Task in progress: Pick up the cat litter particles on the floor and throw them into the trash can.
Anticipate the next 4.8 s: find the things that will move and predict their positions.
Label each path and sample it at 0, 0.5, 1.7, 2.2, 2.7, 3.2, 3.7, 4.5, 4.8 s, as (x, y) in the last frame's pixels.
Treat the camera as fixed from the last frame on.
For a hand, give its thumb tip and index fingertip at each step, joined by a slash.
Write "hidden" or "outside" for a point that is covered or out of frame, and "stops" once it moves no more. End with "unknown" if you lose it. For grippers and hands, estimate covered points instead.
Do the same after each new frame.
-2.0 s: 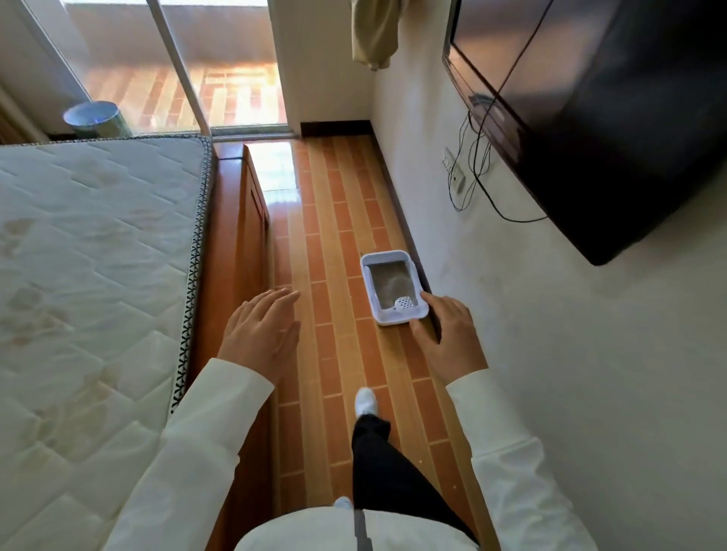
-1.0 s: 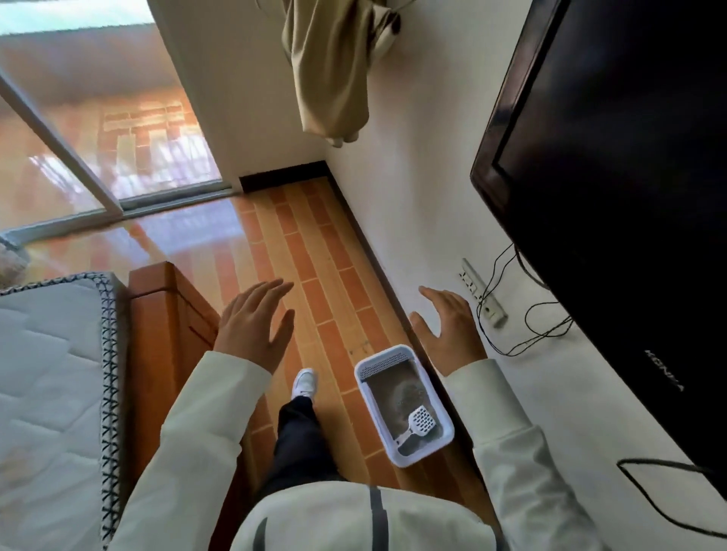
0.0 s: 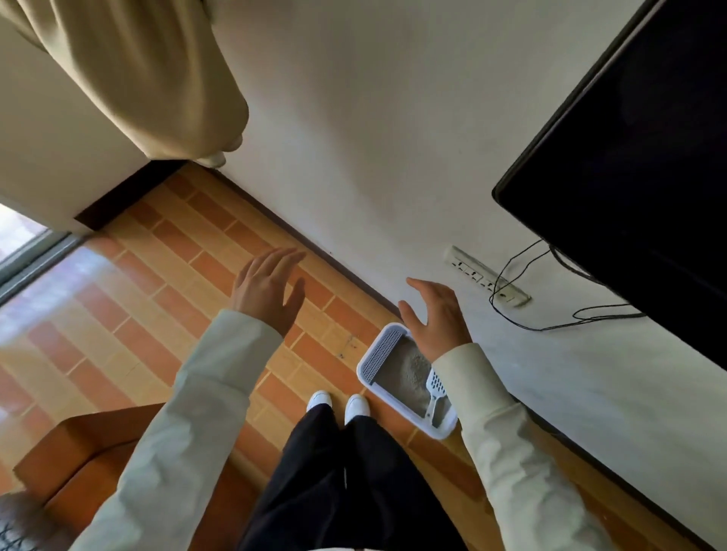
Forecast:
gray cat litter particles: (345, 345) (345, 345) (345, 345) (334, 339) (324, 332) stops
left hand: (299, 277)/(301, 253) (309, 296)/(311, 283) (313, 324)/(321, 318) (321, 330)/(330, 325) (319, 328)/(327, 322) (323, 328)/(332, 323) (321, 328)/(329, 321) (323, 330)/(331, 324) (318, 330)/(325, 323)
right hand: (403, 301)/(408, 278) (364, 307)/(369, 295) (355, 332)/(356, 334) (326, 341)/(329, 345) (360, 322)/(367, 319) (330, 333)/(332, 335) (351, 330)/(361, 323) (335, 328)/(335, 329) (344, 331)/(353, 330)

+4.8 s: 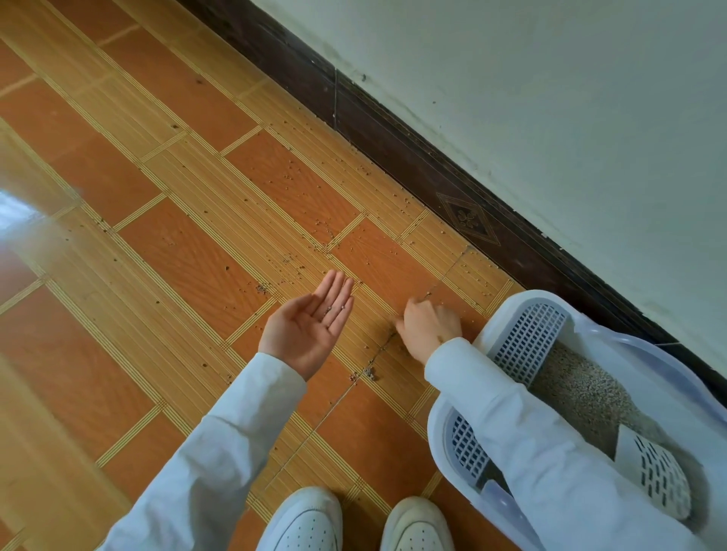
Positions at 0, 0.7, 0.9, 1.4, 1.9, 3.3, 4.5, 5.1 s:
gray cat litter particles: (333, 309) (334, 315) (334, 317) (330, 311) (340, 317) (316, 316) (323, 318) (328, 322)
left hand: (322, 297)/(344, 279) (324, 301)/(351, 284) (326, 303)/(352, 284) (322, 299)/(345, 281) (335, 304)/(361, 286) (318, 298)/(341, 280) (324, 301)/(347, 285) (329, 304)/(353, 291)
right hand: (393, 309)/(414, 310) (330, 314)/(336, 311) (362, 298)/(374, 304) (434, 285)/(436, 272) (380, 293)/(390, 303) (360, 350)/(380, 346) (418, 296)/(423, 292) (376, 293)/(377, 302)

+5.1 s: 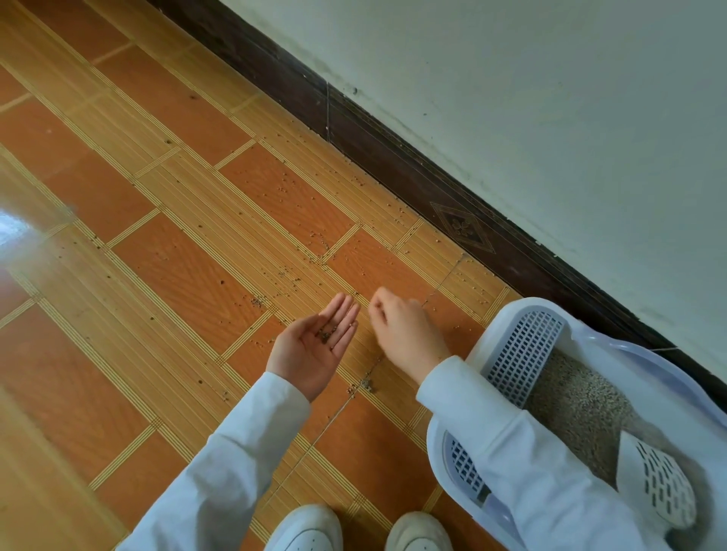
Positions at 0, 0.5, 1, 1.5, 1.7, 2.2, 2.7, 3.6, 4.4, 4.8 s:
gray cat litter particles: (325, 334) (312, 333) (316, 332) (284, 329) (276, 330) (256, 327) (232, 332) (200, 347) (176, 352) (226, 330)
left hand: (325, 317)/(349, 302) (313, 316)/(335, 300) (312, 314)/(338, 301) (285, 312)/(307, 295) (275, 314)/(297, 296) (254, 314)/(276, 292) (232, 317)/(254, 295) (198, 335)/(219, 308) (174, 341)/(194, 315) (226, 304)/(235, 295)
right hand: (372, 304)/(373, 313) (399, 316)/(395, 310) (327, 308)/(334, 319) (351, 285)/(364, 276) (363, 283)/(354, 281) (304, 261)/(331, 253) (315, 258)/(312, 264) (275, 278)/(277, 284) (223, 271)/(225, 282) (211, 292)/(233, 291)

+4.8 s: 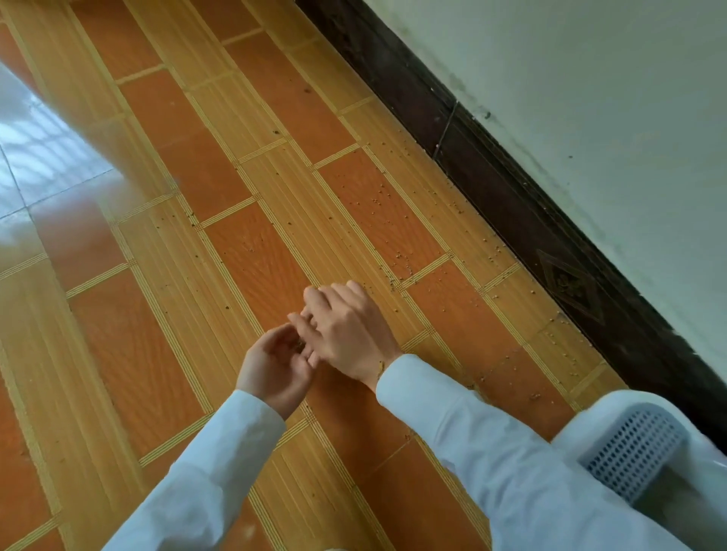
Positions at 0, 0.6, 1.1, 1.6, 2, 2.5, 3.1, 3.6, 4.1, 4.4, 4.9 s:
gray cat litter particles: (299, 347) (321, 332) (353, 328) (371, 328) (375, 326) (375, 320) (382, 318) (382, 318) (377, 321) (381, 324) (376, 349)
left hand: (305, 320)/(313, 310) (323, 318)/(348, 300) (356, 313)/(379, 297) (374, 313)/(398, 298) (378, 307)/(402, 298) (377, 305)/(404, 292) (383, 302)/(408, 292) (384, 305)/(407, 292) (379, 309)/(401, 295) (381, 311)/(408, 299) (379, 336)/(402, 320)
right hand: (295, 305)/(314, 306) (408, 275)/(402, 277) (402, 288)/(401, 292) (494, 293)/(498, 292) (389, 309)/(396, 310) (476, 268)/(494, 272) (413, 293)/(411, 289) (519, 280)/(529, 281) (535, 300)/(545, 295) (522, 298)/(530, 281) (418, 332)/(423, 338)

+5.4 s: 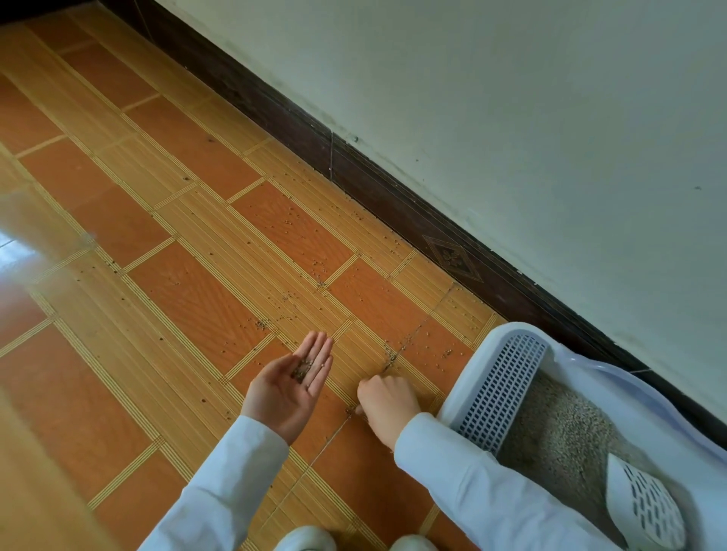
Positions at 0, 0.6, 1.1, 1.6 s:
left hand: (308, 354)/(325, 335) (298, 342)/(320, 322) stops
right hand: (366, 398)/(368, 394) (372, 340)/(365, 344) (345, 389)/(360, 379) (349, 386)/(354, 378)

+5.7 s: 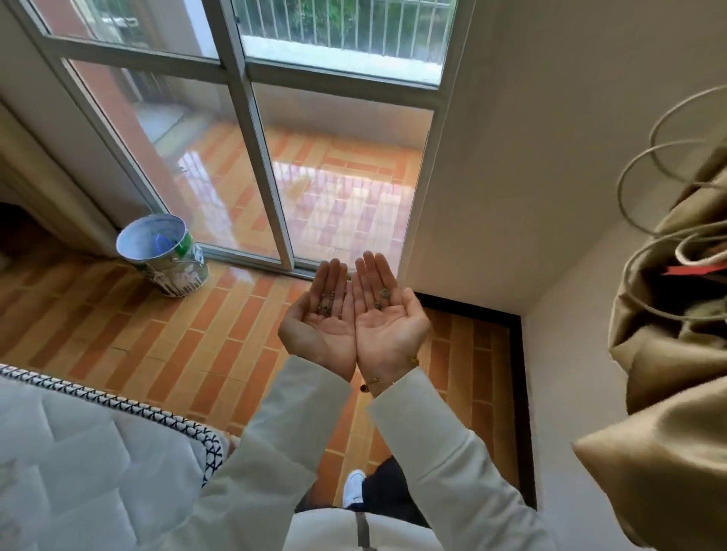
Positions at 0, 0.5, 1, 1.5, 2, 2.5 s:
gray cat litter particles: hidden hidden (202, 125) (97, 110) (47, 95) hidden

